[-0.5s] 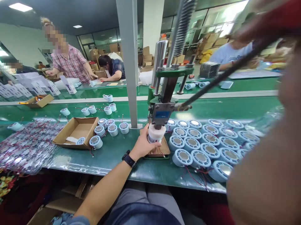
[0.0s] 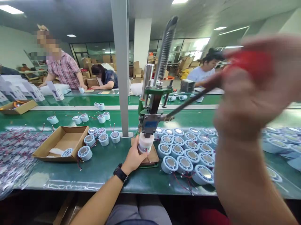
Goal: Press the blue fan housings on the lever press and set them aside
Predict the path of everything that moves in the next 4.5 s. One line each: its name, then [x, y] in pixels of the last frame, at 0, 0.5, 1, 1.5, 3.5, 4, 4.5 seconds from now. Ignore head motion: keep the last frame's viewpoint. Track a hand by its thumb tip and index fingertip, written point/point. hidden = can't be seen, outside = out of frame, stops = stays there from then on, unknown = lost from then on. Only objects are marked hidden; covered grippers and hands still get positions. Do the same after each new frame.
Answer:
press lever with red knob: [249, 67] [190, 47] stops
blue fan housing: [145, 146] [143, 148] [146, 156] [145, 153] [165, 177] [171, 165] [171, 165]
left hand: [149, 152]/[142, 134] [117, 143]/[121, 134] [111, 124]/[112, 119] [115, 113]/[114, 109] unknown
right hand: [214, 61]/[199, 43] [147, 143]/[160, 130] [143, 145]/[152, 136] [142, 146]/[152, 136] [176, 175]/[186, 165] unknown

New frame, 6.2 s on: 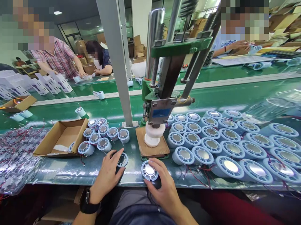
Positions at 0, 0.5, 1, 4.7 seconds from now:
blue fan housing: [150, 171] [139, 167] [138, 168] [183, 156]
blue slotted ring cover: [122, 160] [138, 166] [138, 166] [184, 154]
blue slotted ring cover: [72, 147] [72, 147] [72, 147] [120, 170]
left hand: [122, 166]/[121, 148] [138, 174]/[138, 150] [139, 173]/[137, 152] [115, 178]/[119, 175]
right hand: [148, 175]/[147, 162] [145, 176]/[144, 153] [144, 175]/[140, 153] unknown

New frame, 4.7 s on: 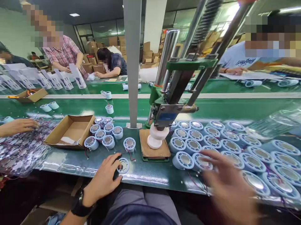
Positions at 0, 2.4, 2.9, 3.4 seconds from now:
press lever with red knob: [245, 3] hidden hidden [234, 3]
blue fan housing: [129, 145] [157, 140] stops
left hand: [117, 173]/[120, 170] [162, 143]/[160, 131] [112, 107]/[111, 98] unknown

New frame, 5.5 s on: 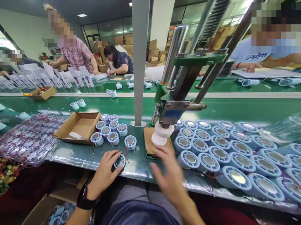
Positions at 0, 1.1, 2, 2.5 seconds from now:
press lever with red knob: [247, 19] [247, 19] outside outside
blue fan housing: [130, 142] [132, 158] [161, 136] [160, 136]
blue slotted ring cover: [119, 161] [132, 156] hidden hidden
left hand: [120, 164]/[122, 152] [133, 161]/[129, 147] [168, 140]/[164, 128] [165, 144]/[156, 121]
right hand: [146, 159]/[145, 145] [135, 165]/[132, 149] outside [269, 189]/[254, 191]

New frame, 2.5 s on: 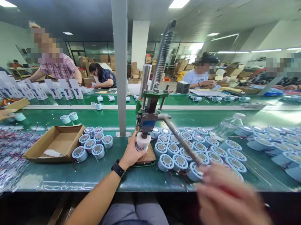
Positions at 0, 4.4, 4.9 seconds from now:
shallow cardboard tray: [56, 143] [56, 143] [64, 140]
left hand: [146, 152]/[138, 131] outside unknown
right hand: [196, 166]/[189, 168] outside [46, 169]/[53, 160]

